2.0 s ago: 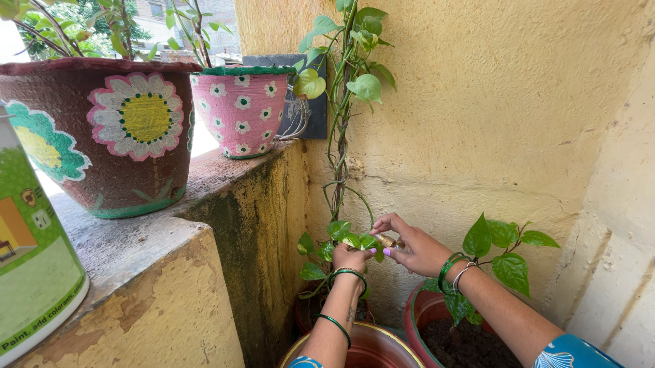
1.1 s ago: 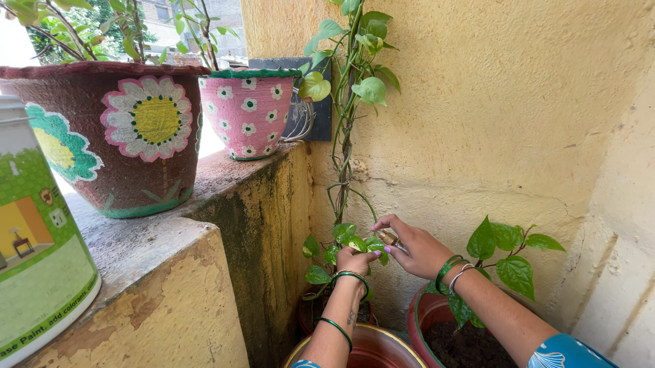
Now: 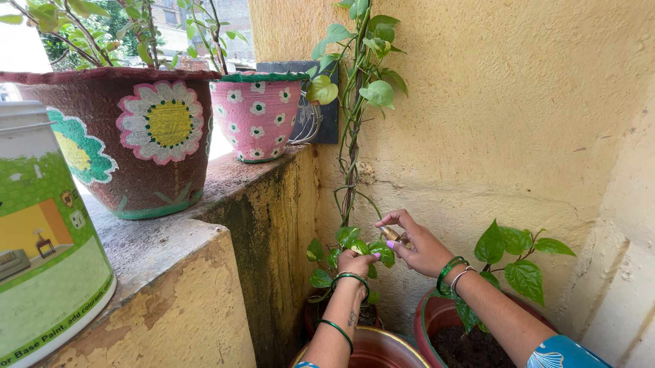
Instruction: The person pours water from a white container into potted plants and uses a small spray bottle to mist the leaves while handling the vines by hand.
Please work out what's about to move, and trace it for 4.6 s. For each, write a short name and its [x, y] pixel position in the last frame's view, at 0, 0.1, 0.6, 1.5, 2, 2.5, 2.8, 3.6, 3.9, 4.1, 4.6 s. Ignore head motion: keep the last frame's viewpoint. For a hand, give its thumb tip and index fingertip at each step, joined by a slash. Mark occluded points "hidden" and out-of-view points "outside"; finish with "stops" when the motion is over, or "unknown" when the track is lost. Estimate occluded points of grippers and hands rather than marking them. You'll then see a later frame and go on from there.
small amber spray bottle: [395, 238] [395, 237] [391, 239] [415, 238] [413, 248] [403, 251] [401, 249] [402, 242] [398, 239] [395, 241] [391, 242]
left hand: [378, 255]/[372, 251] [377, 255]/[370, 252] [369, 244]/[367, 249] [390, 260]/[348, 239] [389, 260]/[346, 242] [382, 253]/[353, 238] [379, 252]/[360, 236] [383, 259]/[370, 235] [382, 247]/[376, 236] [383, 247]/[378, 239] [373, 243]/[373, 242]
right hand: [391, 243]/[386, 220] [389, 243]/[384, 224] [384, 244]/[383, 225] [408, 246]/[404, 216] [407, 255]/[401, 231] [397, 259]/[391, 236] [394, 257]/[389, 235] [396, 250]/[389, 222] [390, 245]/[385, 219] [387, 247]/[385, 227] [386, 249]/[380, 225]

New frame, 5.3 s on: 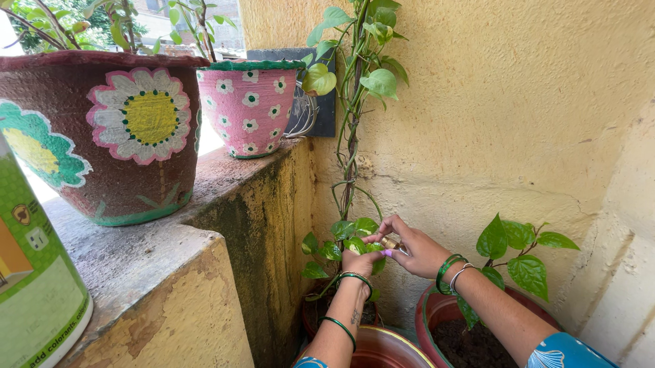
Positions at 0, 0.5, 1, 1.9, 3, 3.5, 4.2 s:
small amber spray bottle: [394, 245] [396, 254] [385, 248] [372, 231] hidden hidden hidden
left hand: [385, 253]/[379, 236] [372, 259]/[365, 250] [344, 234]/[336, 241] [347, 245]/[339, 230] [341, 243]/[335, 222] [342, 240]/[341, 232] [350, 250]/[353, 244]
right hand: [385, 253]/[381, 230] [378, 238]/[378, 219] [372, 224]/[368, 209] [365, 242]/[364, 210] [358, 241]/[346, 216] [358, 239]/[346, 216] [363, 253]/[348, 225]

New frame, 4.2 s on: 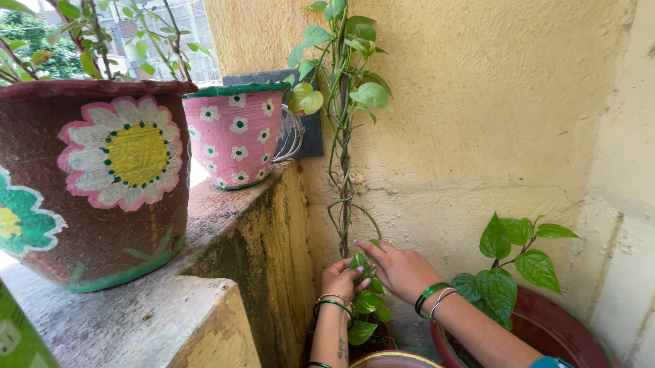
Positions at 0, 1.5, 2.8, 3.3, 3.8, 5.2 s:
left hand: [361, 267]/[362, 259] [368, 266]/[368, 255] [363, 255]/[368, 254] [355, 252]/[351, 241] [338, 214]/[324, 194] [332, 216]/[328, 208]
right hand: [381, 269]/[360, 241] [386, 268]/[369, 241] [386, 259]/[376, 231] [379, 244]/[367, 216] [358, 198]/[348, 173] [356, 194]/[344, 171]

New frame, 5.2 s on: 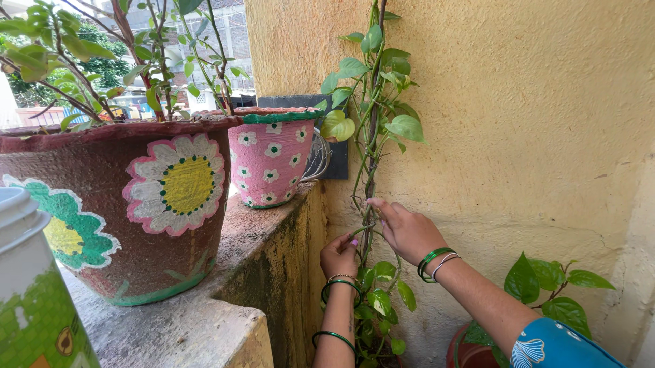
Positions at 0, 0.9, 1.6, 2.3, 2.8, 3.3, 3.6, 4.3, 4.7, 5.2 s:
small amber spray bottle: hidden [392, 225] [399, 236] [378, 258] hidden hidden hidden [441, 306] [448, 333] [420, 355]
left hand: [355, 241]/[352, 233] [360, 245]/[355, 233] [354, 257]/[352, 244] [361, 289]/[359, 276] [358, 286]/[357, 274] [357, 288]/[358, 275] [356, 286]/[358, 273] [376, 303]/[361, 277] [374, 326]/[360, 295] [363, 329]/[351, 301]
right hand: [382, 225]/[372, 201] [394, 235]/[385, 211] [396, 247]/[392, 222] [379, 269]/[369, 243] [374, 257]/[362, 237] [377, 256]/[363, 235] [380, 258]/[367, 239] [429, 292]/[431, 267] [440, 304]/[422, 306] [422, 311]/[409, 339]

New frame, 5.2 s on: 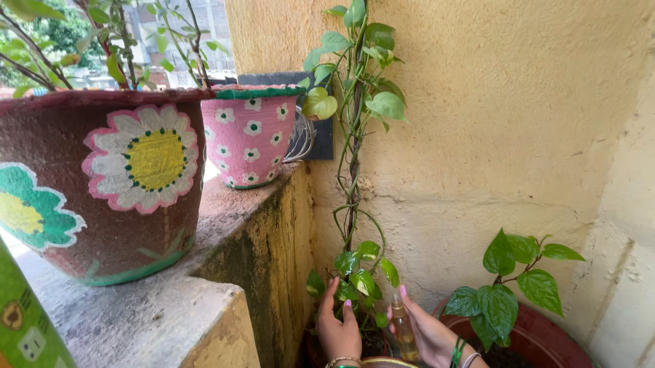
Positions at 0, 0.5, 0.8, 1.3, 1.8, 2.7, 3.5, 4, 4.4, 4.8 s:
small amber spray bottle: [403, 329] [406, 330] [401, 325] [387, 323] [395, 327] [402, 326] [408, 319] [417, 294] [415, 292] [419, 282]
left hand: [348, 307]/[336, 281] [340, 306]/[330, 284] [342, 312]/[334, 289] [337, 312]/[328, 289] [339, 313]/[331, 291] [339, 315]/[330, 294] [337, 316]/[328, 296] [335, 315]/[326, 296] stops
right hand: [405, 288]/[393, 315] [395, 299]/[395, 333] [397, 290]/[396, 331] [382, 294]/[384, 332] [395, 292]/[390, 326] [406, 294]/[396, 321] [419, 285]/[404, 316] [419, 255]/[411, 291] [416, 252]/[409, 288] [420, 246]/[412, 280]

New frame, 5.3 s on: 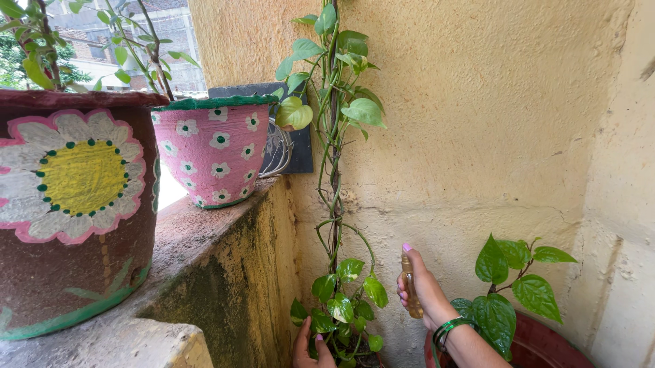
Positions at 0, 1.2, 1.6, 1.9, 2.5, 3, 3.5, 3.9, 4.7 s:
small amber spray bottle: [411, 287] [403, 266] [394, 259] [387, 253] [368, 237] [364, 236] hidden hidden [365, 315]
left hand: [318, 340]/[308, 319] [317, 330]/[310, 311] [317, 328]/[311, 311] [317, 324]/[312, 307] unknown
right hand: [408, 249]/[404, 287] [393, 228]/[398, 268] [380, 223]/[388, 259] [372, 219]/[383, 254] [351, 203]/[365, 240] [342, 206]/[363, 240] [340, 229]/[363, 262] [332, 241]/[361, 271] [365, 308]/[354, 293]

